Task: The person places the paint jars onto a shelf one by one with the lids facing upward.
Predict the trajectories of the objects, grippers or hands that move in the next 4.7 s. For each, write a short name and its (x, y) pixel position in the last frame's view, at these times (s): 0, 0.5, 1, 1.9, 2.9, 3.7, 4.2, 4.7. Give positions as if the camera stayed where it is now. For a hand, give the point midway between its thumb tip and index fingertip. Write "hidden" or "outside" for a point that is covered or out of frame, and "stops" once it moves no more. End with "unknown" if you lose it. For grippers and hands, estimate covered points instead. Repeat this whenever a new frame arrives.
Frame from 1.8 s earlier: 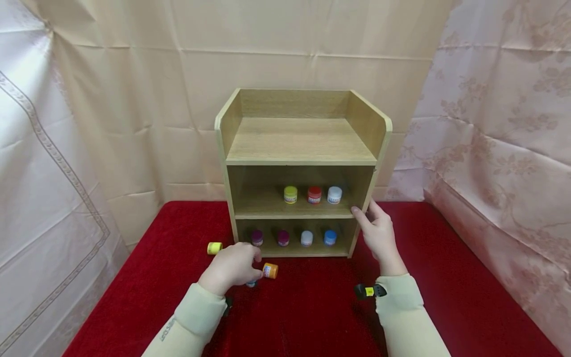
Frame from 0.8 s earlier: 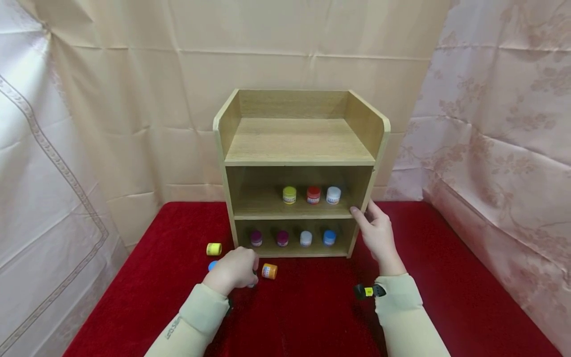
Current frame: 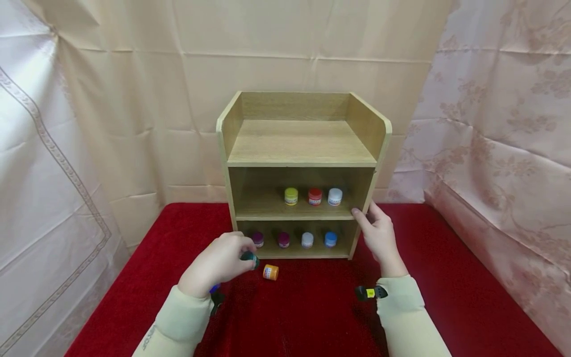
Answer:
dark teal paint jar: (251, 260) (242, 252) (252, 239) (267, 191) hidden hidden hidden hidden
left hand: (256, 259) (246, 251) (258, 239) (272, 191) (269, 190) (272, 190) (280, 195) (284, 209)

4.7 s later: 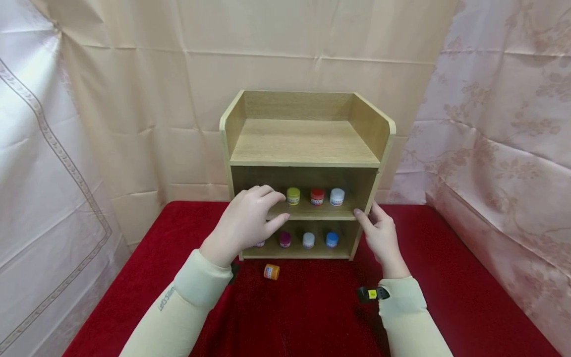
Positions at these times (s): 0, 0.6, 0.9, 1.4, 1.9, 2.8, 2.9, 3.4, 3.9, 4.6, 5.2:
orange paint jar: (272, 272) (272, 272) (272, 272) (272, 272) (272, 272) (277, 271) (277, 271) (278, 267) (276, 258) (271, 268) (269, 273)
left hand: (286, 208) (281, 228) (280, 232) (283, 251) (282, 268) (278, 273) (278, 274) (282, 268) (283, 260) (276, 271) (274, 275)

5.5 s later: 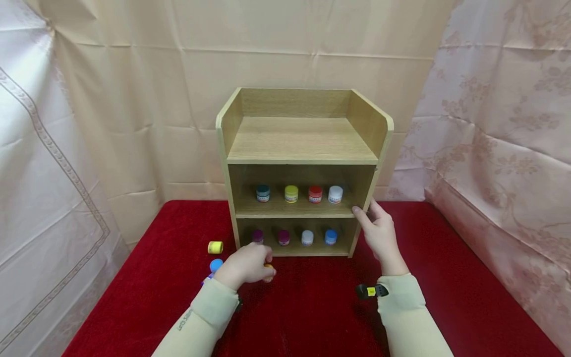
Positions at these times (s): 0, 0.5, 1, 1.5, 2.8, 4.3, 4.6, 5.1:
orange paint jar: (269, 272) (268, 273) (268, 275) (268, 275) (269, 270) (268, 251) (277, 241) (298, 209)
left hand: (272, 269) (271, 270) (273, 265) (276, 262) (274, 273) (274, 250) (283, 242) (301, 211)

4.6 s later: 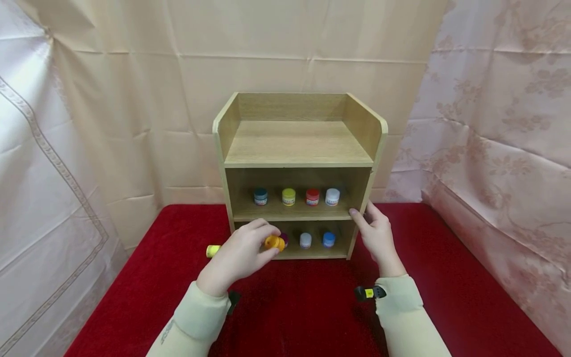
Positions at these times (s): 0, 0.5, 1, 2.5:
orange paint jar: (275, 243) (295, 211) (312, 176) (346, 144)
left hand: (280, 244) (298, 213) (312, 180) (348, 141)

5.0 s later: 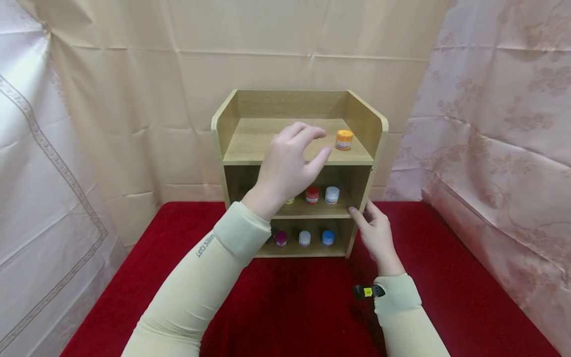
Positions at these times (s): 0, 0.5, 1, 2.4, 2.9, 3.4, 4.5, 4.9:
left hand: (328, 142) (289, 174) (250, 194) (221, 234) (220, 254) (220, 264) (219, 258) (220, 254)

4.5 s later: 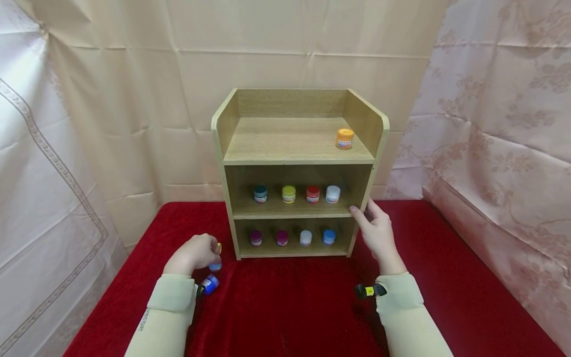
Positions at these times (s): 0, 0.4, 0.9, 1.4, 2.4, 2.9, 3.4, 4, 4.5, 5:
light blue paint jar: (215, 266) (215, 265) (215, 265) (215, 265) (209, 245) (212, 246) (237, 253) (255, 253) (277, 228) (297, 180)
left hand: (220, 258) (221, 255) (221, 259) (219, 261) (212, 245) (217, 245) (241, 253) (261, 252) (282, 227) (300, 175)

